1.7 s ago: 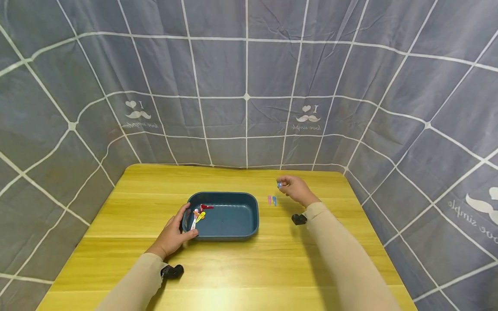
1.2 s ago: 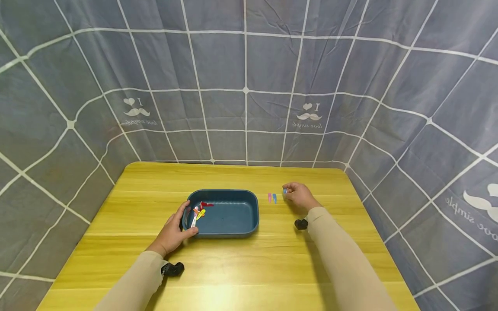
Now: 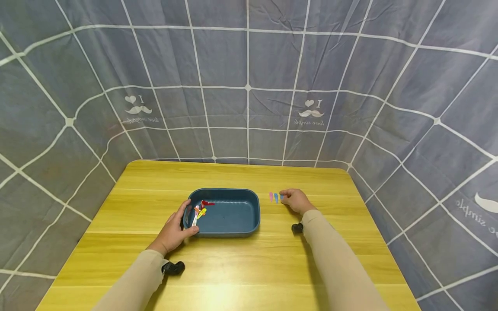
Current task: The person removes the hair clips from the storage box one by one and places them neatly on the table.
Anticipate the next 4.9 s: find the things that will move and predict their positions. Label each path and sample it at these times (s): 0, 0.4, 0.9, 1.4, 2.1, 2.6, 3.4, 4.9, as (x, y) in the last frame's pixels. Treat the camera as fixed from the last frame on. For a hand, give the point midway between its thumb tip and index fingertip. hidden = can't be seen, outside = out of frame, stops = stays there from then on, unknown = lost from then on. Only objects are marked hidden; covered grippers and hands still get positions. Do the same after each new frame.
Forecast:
right hand: (278, 198) (278, 198) (278, 198) (278, 198) (278, 198) (279, 195) (263, 180) (197, 198)

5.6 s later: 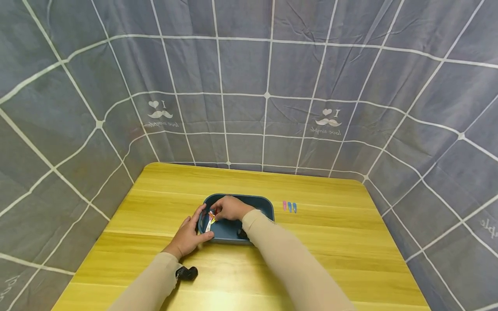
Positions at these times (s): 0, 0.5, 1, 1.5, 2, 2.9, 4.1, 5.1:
orange hair clip: hidden hidden hidden hidden (213, 213) (217, 212) (248, 191) (276, 188)
right hand: (209, 215) (207, 220) (208, 219) (209, 218) (208, 214) (212, 210) (240, 197) (271, 190)

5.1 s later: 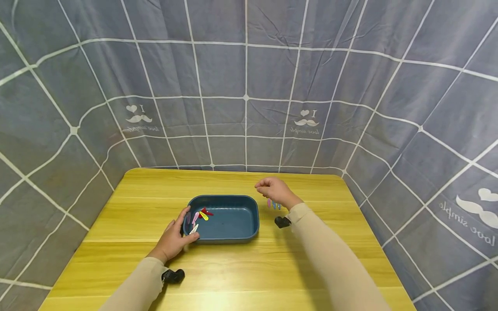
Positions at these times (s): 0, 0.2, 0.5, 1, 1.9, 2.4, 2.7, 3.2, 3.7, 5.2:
orange hair clip: (258, 187) (263, 187) (274, 189) (286, 190) (285, 201) (284, 202) (284, 203) (284, 203) (283, 203) hidden
right hand: (253, 189) (259, 188) (270, 186) (282, 190) (282, 200) (281, 202) (281, 202) (281, 203) (281, 203) (257, 185)

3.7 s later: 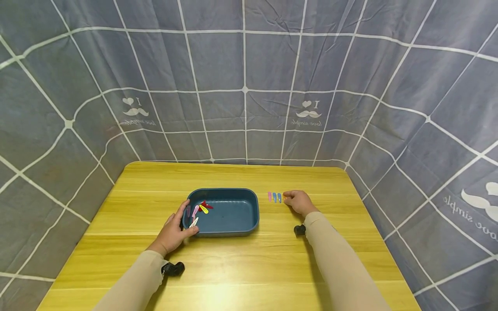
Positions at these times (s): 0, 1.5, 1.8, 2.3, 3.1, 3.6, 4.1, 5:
right hand: (282, 198) (257, 179) (234, 183) (211, 193) (196, 207) (192, 218) (193, 220) (195, 215)

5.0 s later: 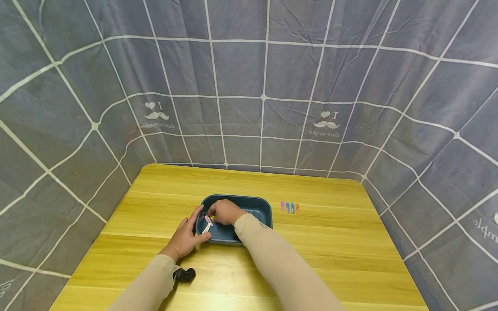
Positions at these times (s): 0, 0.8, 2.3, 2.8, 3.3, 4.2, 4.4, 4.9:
red hair clip: hidden hidden (228, 201) (255, 187) (288, 187) (307, 203) (305, 205) (304, 206)
right hand: (208, 220) (209, 217) (222, 205) (247, 188) (282, 188) (303, 203) (302, 205) (300, 206)

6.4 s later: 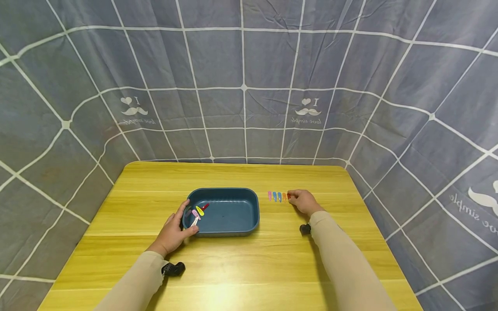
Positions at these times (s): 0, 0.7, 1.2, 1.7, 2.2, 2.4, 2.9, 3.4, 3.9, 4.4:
right hand: (286, 196) (286, 197) (286, 196) (284, 186) (238, 182) (226, 184) (206, 195) (199, 202) (195, 210) (193, 217)

